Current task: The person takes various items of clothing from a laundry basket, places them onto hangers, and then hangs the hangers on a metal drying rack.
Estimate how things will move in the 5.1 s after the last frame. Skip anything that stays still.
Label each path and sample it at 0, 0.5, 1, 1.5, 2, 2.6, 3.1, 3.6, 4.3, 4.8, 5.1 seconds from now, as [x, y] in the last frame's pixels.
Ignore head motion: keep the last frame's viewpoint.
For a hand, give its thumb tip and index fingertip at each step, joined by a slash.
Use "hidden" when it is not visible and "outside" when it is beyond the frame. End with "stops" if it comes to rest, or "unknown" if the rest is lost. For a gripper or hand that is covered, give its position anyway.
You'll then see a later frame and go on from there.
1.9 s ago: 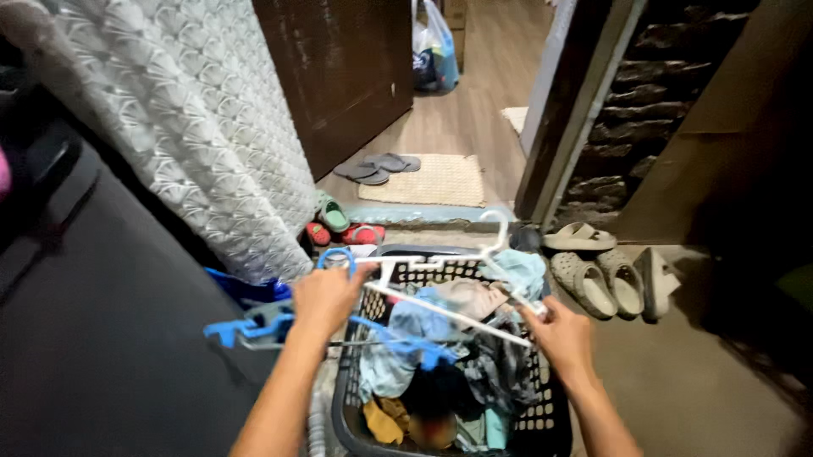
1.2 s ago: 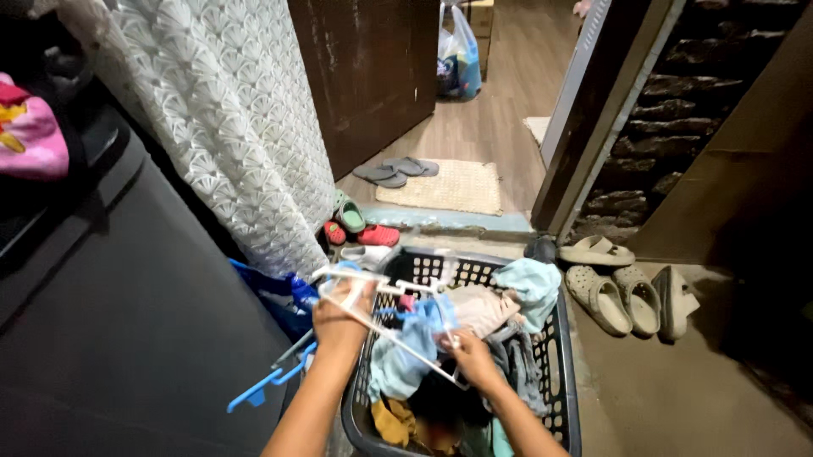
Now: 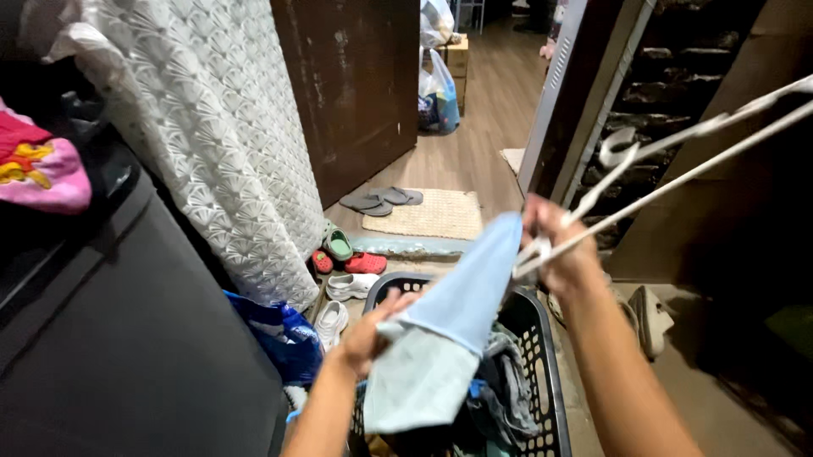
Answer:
white plastic hanger: [661, 165] [511, 306] [518, 314] [473, 322] [519, 252] outside outside outside outside hidden outside
light blue and beige shirt: [445, 324] [428, 329] [426, 326] [428, 333] [441, 319] [636, 69] hidden hidden hidden hidden outside
left hand: [396, 306]/[428, 307] [362, 311]/[368, 308] [420, 325]/[418, 316] [404, 292]/[397, 291] [411, 263]/[407, 262] [590, 26]/[553, 56] outside outside unknown
right hand: [538, 204]/[525, 202] [507, 361]/[494, 360] [499, 365]/[488, 366] [496, 370]/[482, 371] [536, 312]/[528, 314] outside/[798, 41] outside outside outside [730, 35]/[687, 19] outside

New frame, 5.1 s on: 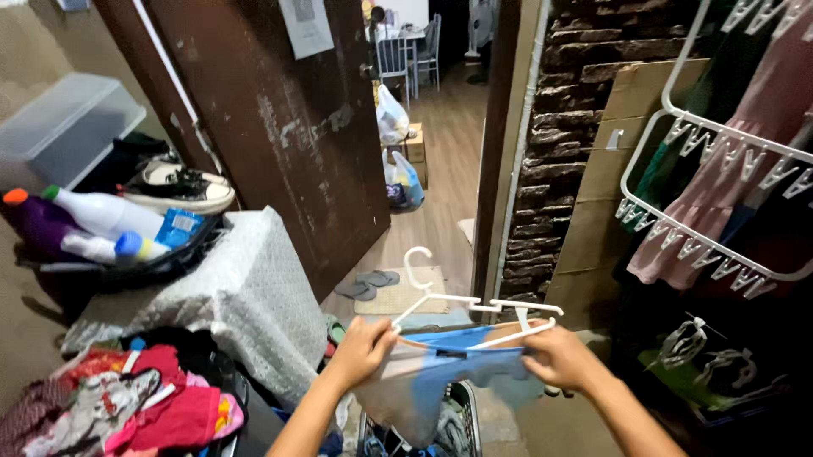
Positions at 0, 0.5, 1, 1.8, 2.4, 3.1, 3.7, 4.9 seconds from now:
white plastic hanger: [467, 315] [482, 342] [509, 320] [739, 313] hidden hidden hidden hidden
light blue and beige shirt: [445, 378] [500, 395] [488, 400] [615, 326] hidden hidden hidden hidden
left hand: [395, 339]/[388, 340] [415, 372]/[411, 370] [420, 350]/[420, 324] [742, 315]/[730, 338] outside outside unknown
right hand: [528, 362]/[527, 350] [574, 328]/[584, 319] [545, 338]/[546, 312] [711, 367]/[703, 326] unknown

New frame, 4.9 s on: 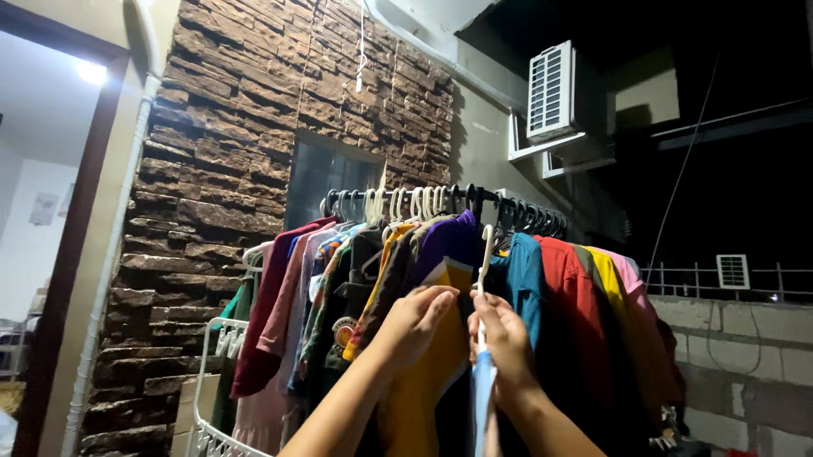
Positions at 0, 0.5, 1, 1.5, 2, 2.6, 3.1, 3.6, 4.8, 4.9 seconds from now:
white plastic hanger: [483, 298] [529, 302] [531, 256] [499, 222] [504, 224] [494, 211] [494, 211] [494, 211] hidden hidden
light blue and beige shirt: [484, 406] [561, 405] [574, 356] [548, 300] [559, 300] [509, 299] [506, 331] [534, 355] hidden hidden
purple and yellow jersey: [442, 298] [465, 307] [450, 284] [451, 275] [455, 271] [468, 274] [480, 277] [473, 322] hidden hidden
left hand: [446, 297]/[451, 293] [467, 325]/[467, 310] [457, 336]/[455, 320] [475, 335]/[464, 325] [486, 304]/[478, 289] [466, 270]/[473, 258] [467, 319]/[473, 267] outside unknown
right hand: [480, 298]/[471, 299] [531, 295]/[524, 299] [535, 253]/[521, 259] [508, 230]/[508, 239] [519, 237]/[516, 252] [538, 215]/[522, 213] [486, 313]/[510, 294] [495, 431]/[548, 381] unknown

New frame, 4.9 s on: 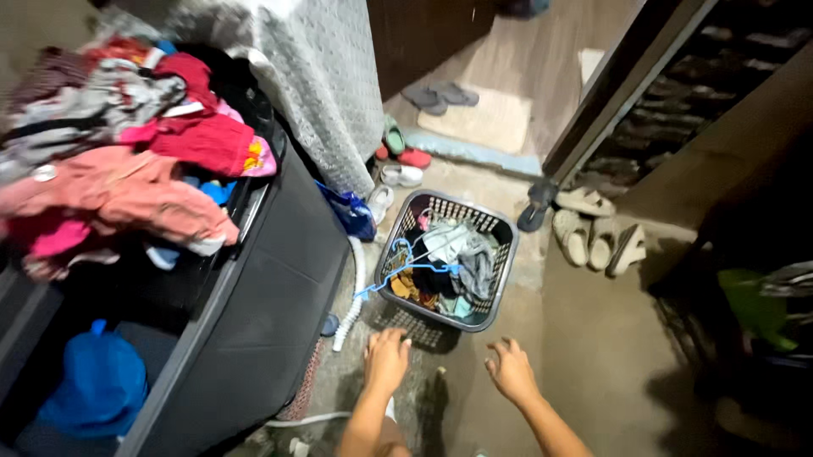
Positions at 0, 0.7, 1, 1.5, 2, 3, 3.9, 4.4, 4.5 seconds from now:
blue and grey hanger bunch: [406, 269] [441, 249] [450, 264] [475, 266] [556, 294] outside outside stops
left hand: [407, 344]/[403, 333] [431, 259]/[423, 232] [429, 252]/[432, 241] [446, 306]/[439, 304] [494, 306]/[500, 307] [716, 344]/[714, 341] [642, 312]/[628, 310] [492, 250]/[485, 244] [496, 241]/[494, 234]
right hand: [487, 363]/[490, 345] [436, 272]/[429, 271] [453, 292]/[445, 294] [467, 291]/[460, 288] [582, 299]/[595, 294] outside [664, 319]/[654, 319] [514, 274]/[522, 268] [515, 268]/[522, 261]

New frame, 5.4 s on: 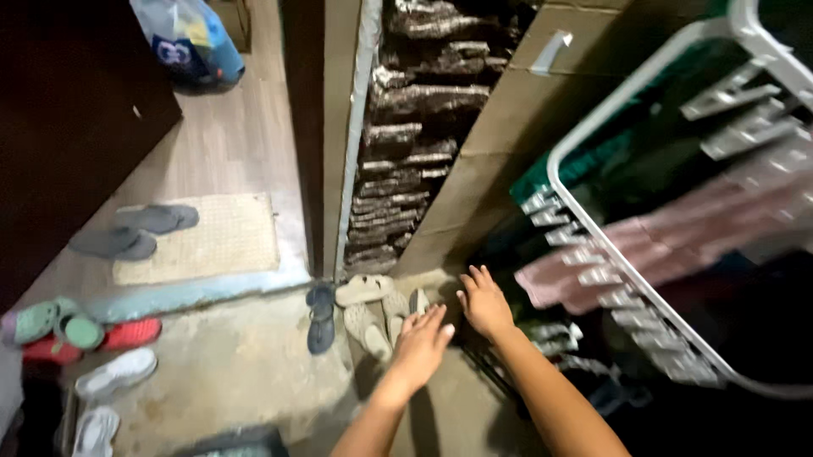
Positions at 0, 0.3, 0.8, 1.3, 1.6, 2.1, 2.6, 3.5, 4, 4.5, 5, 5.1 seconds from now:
blue plastic hanger: hidden hidden [512, 244] [517, 260] [400, 317] [448, 429] outside outside outside outside outside outside
blue plastic hanger: hidden hidden hidden hidden hidden [589, 423] [595, 435] outside outside outside outside outside
left hand: [450, 327]/[443, 305] [438, 277]/[434, 261] [432, 257]/[434, 257] [407, 302]/[411, 295] [399, 371]/[396, 377] [456, 443]/[445, 443] outside outside outside outside outside outside
right hand: [460, 294]/[464, 276] [500, 249]/[503, 249] [496, 242]/[494, 262] [460, 297]/[455, 305] [426, 371]/[420, 372] outside/[528, 453] [589, 453]/[608, 441] outside outside outside outside outside

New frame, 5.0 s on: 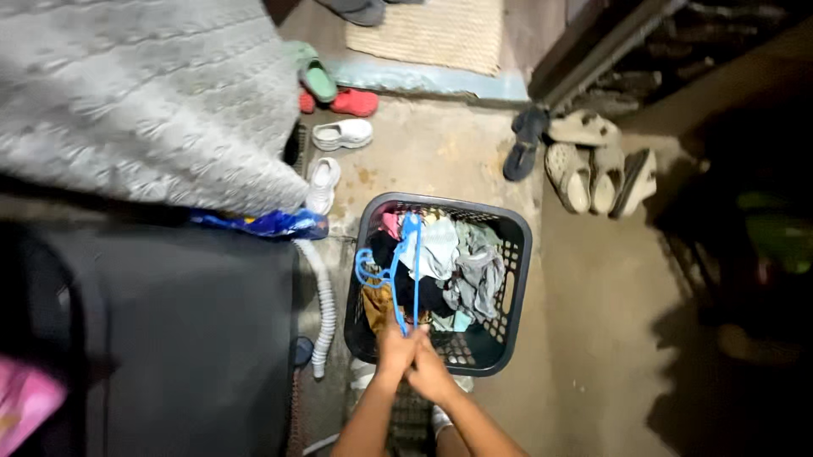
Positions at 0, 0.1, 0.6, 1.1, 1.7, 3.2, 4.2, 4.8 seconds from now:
blue plastic hanger: [409, 273] [413, 269] [407, 255] [405, 266] [409, 274] [412, 266] [416, 260] [409, 264]
grey garment: [480, 277] [480, 277] [461, 276] [426, 320] stops
pale green and cream clothes bunch: [438, 228] [438, 228] [438, 228] [438, 228] [452, 249] [487, 230] [489, 222] [489, 222]
sage green printed garment: [476, 239] [476, 239] [476, 239] [477, 258] [420, 262] [486, 295] [469, 280] [453, 327]
left hand: [426, 323]/[405, 308] [413, 312]/[403, 310] [396, 297]/[383, 297] [391, 311]/[382, 308] [399, 324]/[392, 316] [403, 317]/[394, 312] [405, 315]/[399, 313] [400, 310]/[399, 316]
right hand: [400, 363]/[403, 326] [403, 360]/[404, 323] [433, 287]/[454, 268] [473, 296]/[484, 293] [401, 295]/[401, 281] [524, 221]/[534, 189] [470, 305]/[490, 299] [478, 344]/[488, 338]

